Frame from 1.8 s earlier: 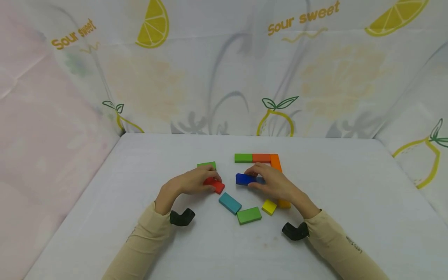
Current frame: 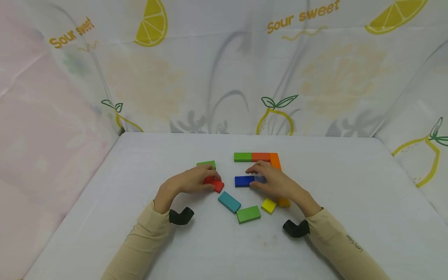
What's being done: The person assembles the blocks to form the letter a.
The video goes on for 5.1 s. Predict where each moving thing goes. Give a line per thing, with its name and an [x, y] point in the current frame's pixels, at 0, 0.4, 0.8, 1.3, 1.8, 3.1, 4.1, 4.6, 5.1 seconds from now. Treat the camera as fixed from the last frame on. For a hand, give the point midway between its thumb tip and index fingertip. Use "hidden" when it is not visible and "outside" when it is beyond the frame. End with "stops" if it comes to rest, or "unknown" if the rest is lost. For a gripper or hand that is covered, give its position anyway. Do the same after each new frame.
left hand: [213, 186] [224, 177] [230, 181] stops
right hand: [246, 180] [277, 180] [283, 187] [282, 187] stops

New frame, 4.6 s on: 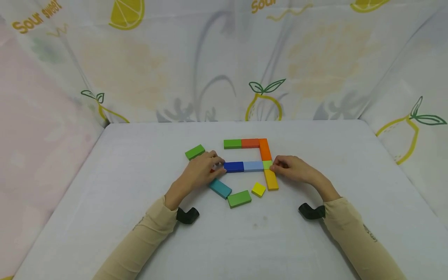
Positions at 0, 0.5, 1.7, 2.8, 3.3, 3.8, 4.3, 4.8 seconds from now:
teal block: [221, 188] [221, 188] [221, 188] [214, 181] stops
left hand: [221, 168] [221, 168] [222, 192] [214, 182] [216, 178] [215, 174] [214, 178] [213, 182]

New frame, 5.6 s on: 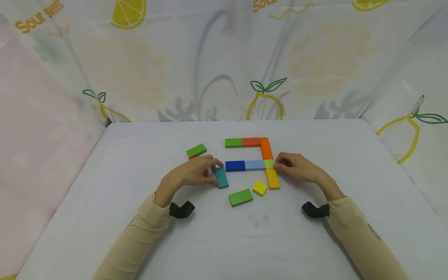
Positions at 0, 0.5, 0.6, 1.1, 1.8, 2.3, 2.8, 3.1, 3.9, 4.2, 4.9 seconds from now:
green block: [241, 198] [241, 198] [241, 198] [241, 198] [238, 196] [236, 194] [233, 194] stops
left hand: [216, 177] [217, 176] [218, 177] [219, 176] [219, 173] [219, 175] [218, 175] [219, 175] [219, 174] [219, 174] [197, 151]
right hand: [272, 168] [254, 189] [251, 193] [243, 201] [238, 200] [234, 198] [232, 198] [231, 199] [229, 199] [229, 199] [248, 186]

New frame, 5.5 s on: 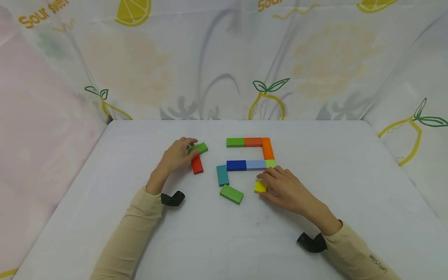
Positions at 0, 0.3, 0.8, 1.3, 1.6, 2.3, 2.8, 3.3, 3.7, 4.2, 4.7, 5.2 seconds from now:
green block: [199, 149] [199, 148] [199, 148] [199, 148] [200, 148] [199, 146] [199, 144] [210, 146] [220, 154] [236, 169] [241, 174] [244, 180]
left hand: [194, 147] [196, 146] [197, 147] [197, 148] [197, 148] [196, 146] [197, 143] [209, 146] [221, 153] [237, 169] [241, 175] [244, 183]
right hand: [256, 189] [256, 190] [256, 190] [256, 189] [257, 189] [259, 190] [260, 191] [261, 192] [260, 188] [265, 184] stops

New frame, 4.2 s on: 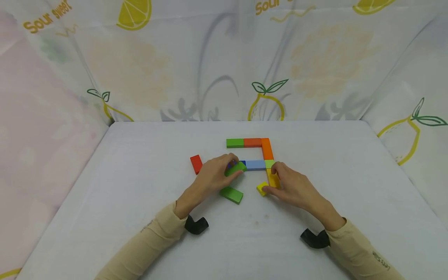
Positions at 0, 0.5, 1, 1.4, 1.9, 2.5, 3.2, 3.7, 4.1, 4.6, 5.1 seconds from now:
green block: [235, 169] [240, 174] [244, 179] [245, 185] [252, 185] [254, 190] [252, 188] [252, 188] [252, 188] [251, 189] [251, 192]
small yellow square block: [263, 189] [263, 189] [263, 190] [264, 191] [271, 194] [279, 195] [281, 193] stops
left hand: [236, 169] [241, 175] [243, 183] [246, 187] [249, 189] [249, 191] [242, 187] [241, 191] [234, 196] [228, 193] [228, 193]
right hand: [265, 184] [265, 185] [265, 182] [266, 183] [269, 185] [273, 185] [274, 184] [273, 178] [275, 177] [250, 191] [250, 193]

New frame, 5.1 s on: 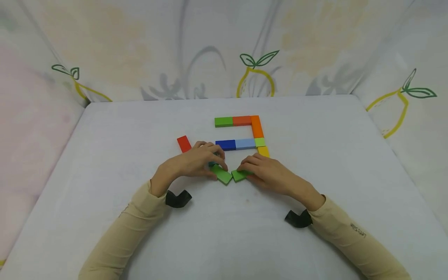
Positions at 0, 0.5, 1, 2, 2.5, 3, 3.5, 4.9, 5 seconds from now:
left hand: [217, 176] [214, 174] [212, 175] [213, 176] [210, 161] [176, 142] [181, 144] [185, 150] [186, 149]
right hand: [240, 176] [240, 176] [238, 176] [237, 176] [238, 176] [258, 155] [265, 154] stops

